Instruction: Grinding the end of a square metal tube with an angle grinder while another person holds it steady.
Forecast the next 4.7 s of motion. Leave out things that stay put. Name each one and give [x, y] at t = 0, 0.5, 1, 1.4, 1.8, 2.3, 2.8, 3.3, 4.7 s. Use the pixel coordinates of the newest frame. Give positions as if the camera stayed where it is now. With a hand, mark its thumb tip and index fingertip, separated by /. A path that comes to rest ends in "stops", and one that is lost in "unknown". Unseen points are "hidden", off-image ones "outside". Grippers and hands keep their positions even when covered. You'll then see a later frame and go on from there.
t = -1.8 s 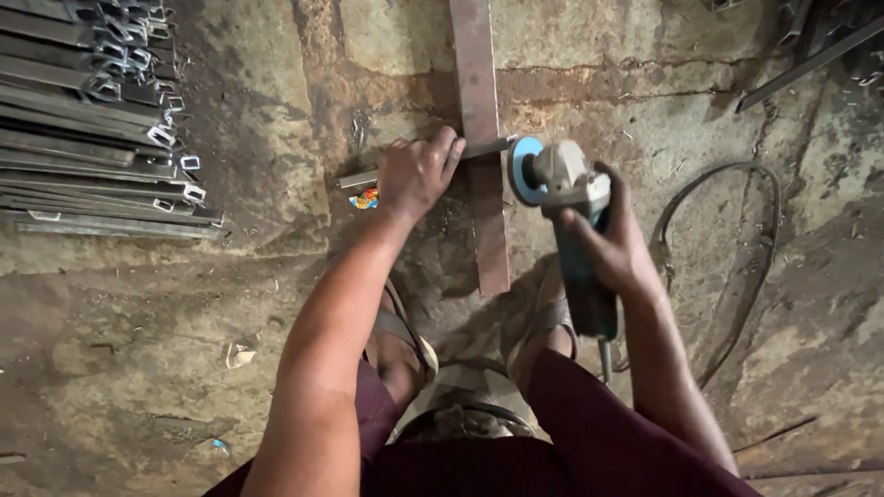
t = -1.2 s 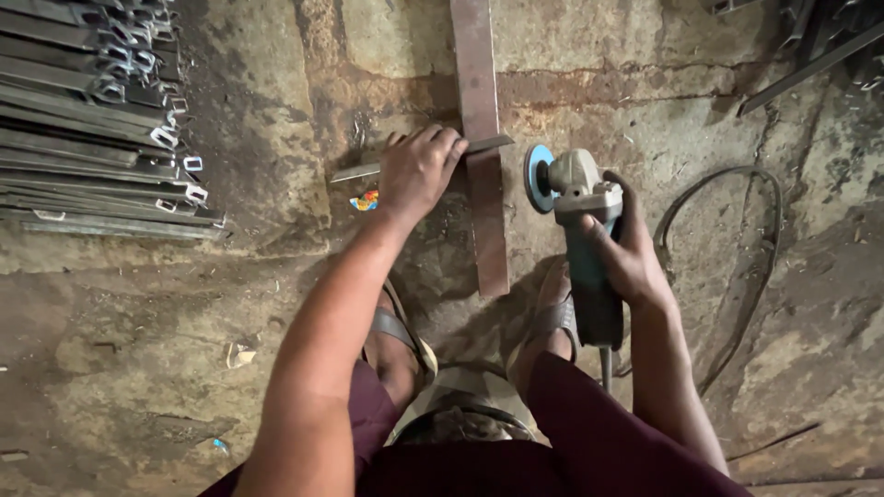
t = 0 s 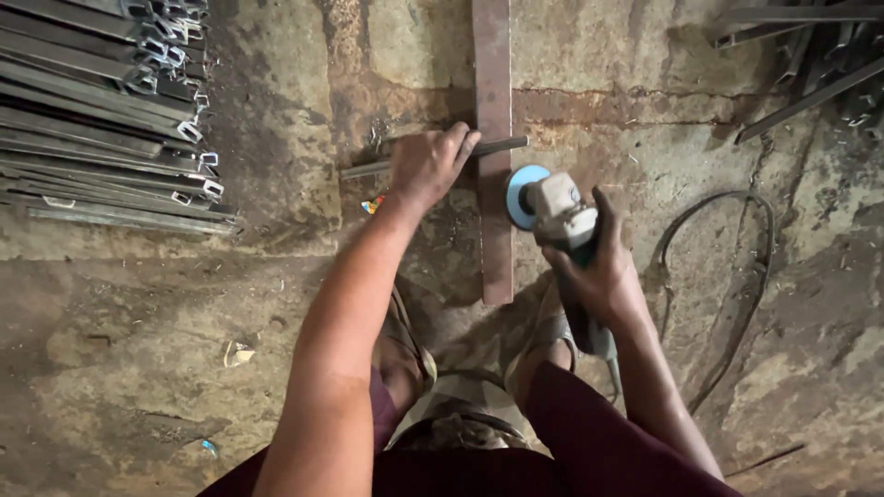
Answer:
angle grinder with blue disc: [570, 240] [611, 274] [608, 271] [604, 264] [565, 230] [560, 224] [591, 215] [609, 185] [571, 245]
short square metal tube: [435, 157] [426, 90] [427, 152] [422, 173] [422, 172] [419, 171] [426, 159] [429, 159] [429, 174]
left hand: [478, 138]/[463, 139] [432, 79]/[421, 86] [441, 142]/[429, 132] [449, 186]/[451, 162] [455, 189]/[448, 165] [455, 186]/[447, 164] [457, 160]/[450, 140] [459, 158]/[453, 141] [461, 176]/[450, 155]
right hand: [552, 253]/[607, 189] [609, 295]/[633, 238] [603, 278]/[636, 224] [585, 279]/[631, 222] [540, 253]/[589, 172] [539, 248]/[591, 167] [562, 233]/[618, 154] [579, 205]/[624, 113] [557, 239]/[595, 185]

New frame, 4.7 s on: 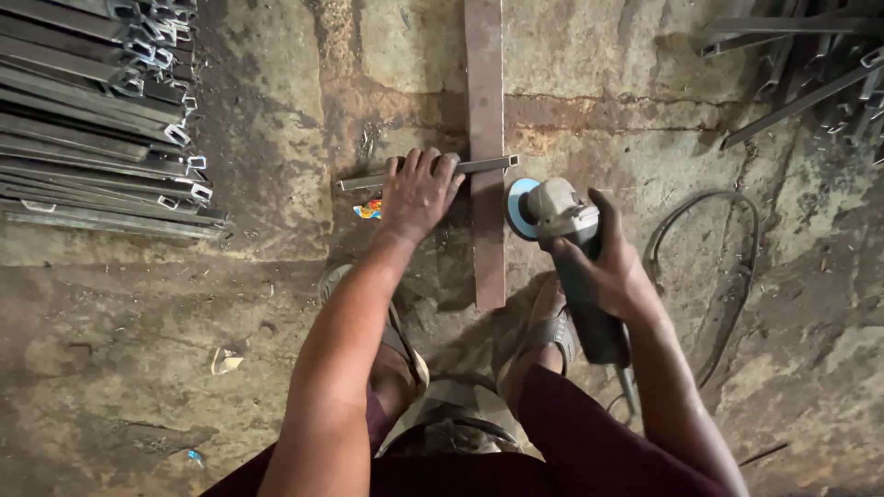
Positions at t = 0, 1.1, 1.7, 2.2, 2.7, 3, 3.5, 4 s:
angle grinder with blue disc: [573, 246] [548, 233] [543, 254] [545, 254] [569, 263] [558, 235] [573, 236] [570, 270]
left hand: [460, 176]/[450, 155] [450, 185]/[447, 162] [457, 183]/[449, 163] [458, 178]/[446, 161] [455, 192]/[449, 168] [457, 189]/[450, 171] [460, 190]/[447, 176] [458, 186]/[446, 177]
right hand: [560, 239]/[596, 186] [523, 253]/[586, 187] [527, 265]/[575, 202] [545, 249]/[565, 205] [555, 269]/[592, 212] [535, 249]/[593, 178] [563, 241]/[603, 186] [566, 268]/[587, 224]

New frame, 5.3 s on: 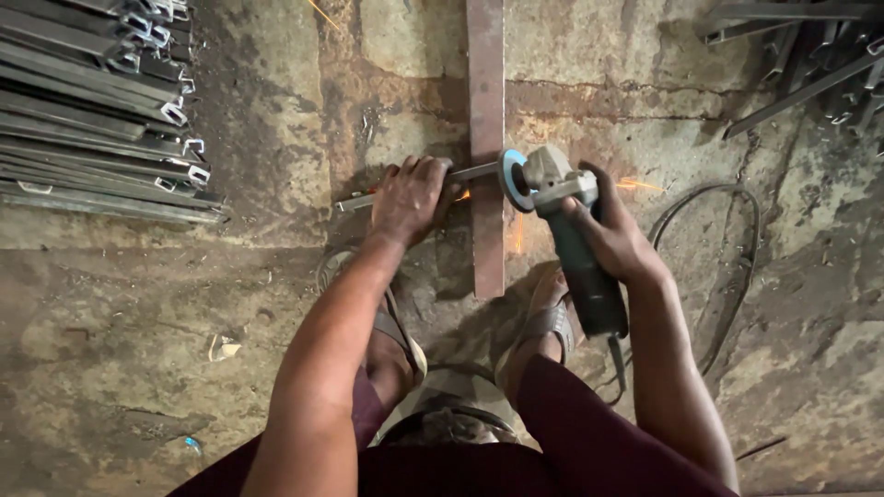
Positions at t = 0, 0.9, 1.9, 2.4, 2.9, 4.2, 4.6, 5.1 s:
angle grinder with blue disc: [570, 215] [574, 226] [553, 245] [552, 223] [606, 271] [559, 238] [563, 235] [567, 241]
short square metal tube: [421, 186] [419, 182] [418, 178] [417, 179] [418, 165] [411, 185] stops
left hand: [459, 186]/[445, 164] [456, 161]/[442, 162] [457, 157]/[441, 159] [457, 155]/[440, 158] [459, 162]/[448, 142] [449, 183]/[430, 172] [450, 180]/[432, 169] [448, 174]/[430, 169]
right hand: [570, 203]/[585, 164] [571, 220]/[595, 177] [530, 261]/[591, 189] [526, 239]/[598, 165] [596, 291]/[633, 227] [547, 235]/[582, 184] [547, 233]/[583, 179] [553, 244]/[590, 194]

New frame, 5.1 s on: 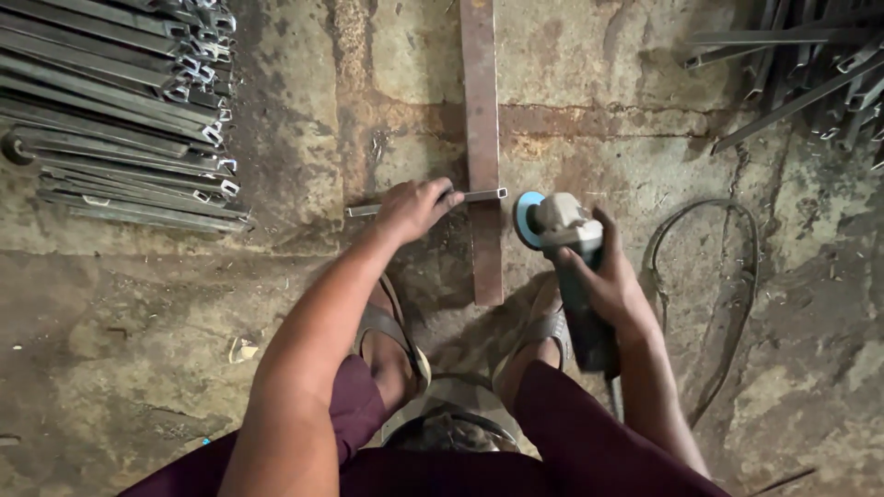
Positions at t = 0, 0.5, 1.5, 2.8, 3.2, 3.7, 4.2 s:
angle grinder with blue disc: [576, 255] [600, 284] [604, 288] [601, 267] [600, 265] [612, 290] [629, 281]
short square metal tube: [427, 203] [430, 135] [468, 127] hidden hidden hidden hidden
short square metal tube: hidden hidden hidden [162, 225] [191, 234] [357, 217] [448, 195]
left hand: [463, 194]/[447, 190] [402, 124]/[408, 129] [464, 136]/[457, 129] [207, 244]/[190, 216] [240, 246]/[228, 220] [356, 227]/[352, 201] [472, 191]/[466, 181]
right hand: [561, 257]/[598, 210] [599, 286]/[624, 246] [597, 289]/[625, 245] [598, 279]/[617, 229] [598, 275]/[614, 219] [602, 296]/[636, 240] [604, 284]/[643, 241]

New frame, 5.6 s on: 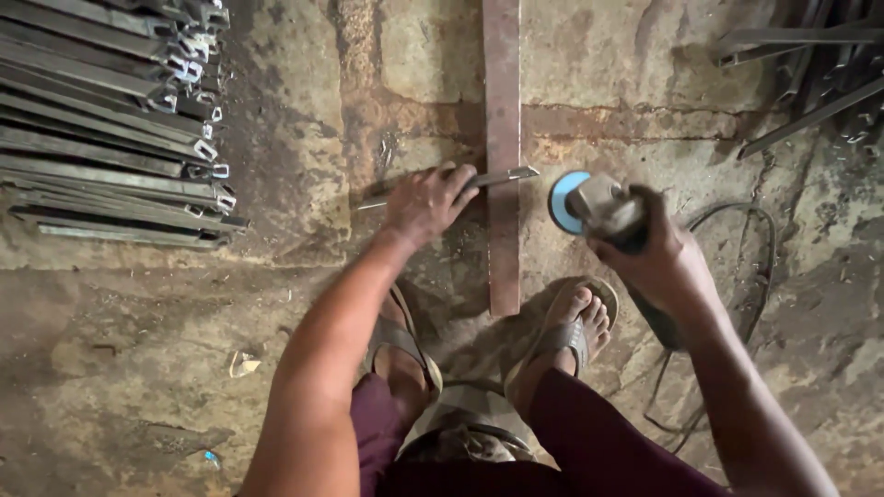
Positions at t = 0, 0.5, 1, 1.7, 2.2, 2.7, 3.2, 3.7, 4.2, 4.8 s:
angle grinder with blue disc: [622, 235] [590, 233] [582, 230] [559, 247] [554, 246] [583, 251] [589, 247] [590, 256] [571, 258] [589, 290]
left hand: [474, 190]/[465, 172] [469, 180]/[460, 173] [467, 183]/[457, 168] [469, 176]/[458, 174] [468, 178]/[457, 175] [469, 178]/[460, 175] [469, 178]/[460, 176] [469, 179]/[460, 180] [470, 178]/[460, 178] [466, 172]/[457, 173]
right hand: [590, 245]/[634, 187] [564, 241]/[610, 188] [555, 240]/[605, 186] [534, 259]/[582, 208] [527, 260]/[579, 203] [563, 251]/[602, 206] [576, 241]/[609, 193] [575, 254]/[615, 204] [550, 270]/[607, 204] [580, 298]/[608, 248]

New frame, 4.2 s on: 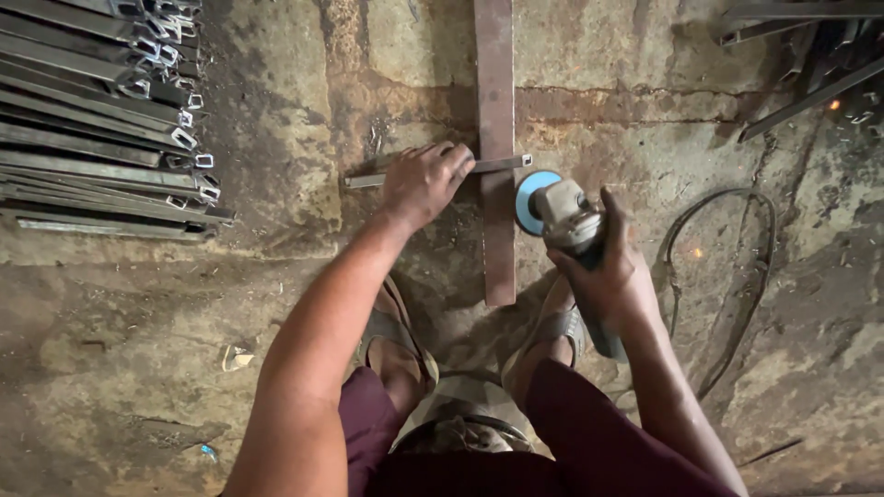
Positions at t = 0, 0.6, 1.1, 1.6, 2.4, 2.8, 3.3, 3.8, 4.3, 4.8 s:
angle grinder with blue disc: [576, 243] [593, 276] [602, 281] [608, 284] [609, 278] [607, 279] [601, 267] [570, 234] [568, 238] [576, 235]
short square metal tube: [439, 171] [431, 164] [432, 160] [428, 158] [443, 162] [450, 173] [440, 190] [446, 189] [446, 188] [446, 181]
left hand: [471, 161]/[461, 160] [468, 154]/[458, 155] [477, 155]/[461, 139] [468, 158]/[462, 139] [392, 157]/[384, 152] [455, 181]/[454, 158] [457, 182]/[454, 171] [455, 186]/[459, 174] [465, 184]/[461, 172] [462, 176]/[456, 169]
right hand: [553, 256]/[614, 187] [585, 284]/[614, 233] [595, 287]/[620, 238] [602, 290]/[625, 239] [603, 284]/[629, 236] [597, 282]/[629, 235] [586, 272]/[622, 220] [542, 246]/[609, 186] [540, 253]/[601, 191] [555, 243]/[610, 182]

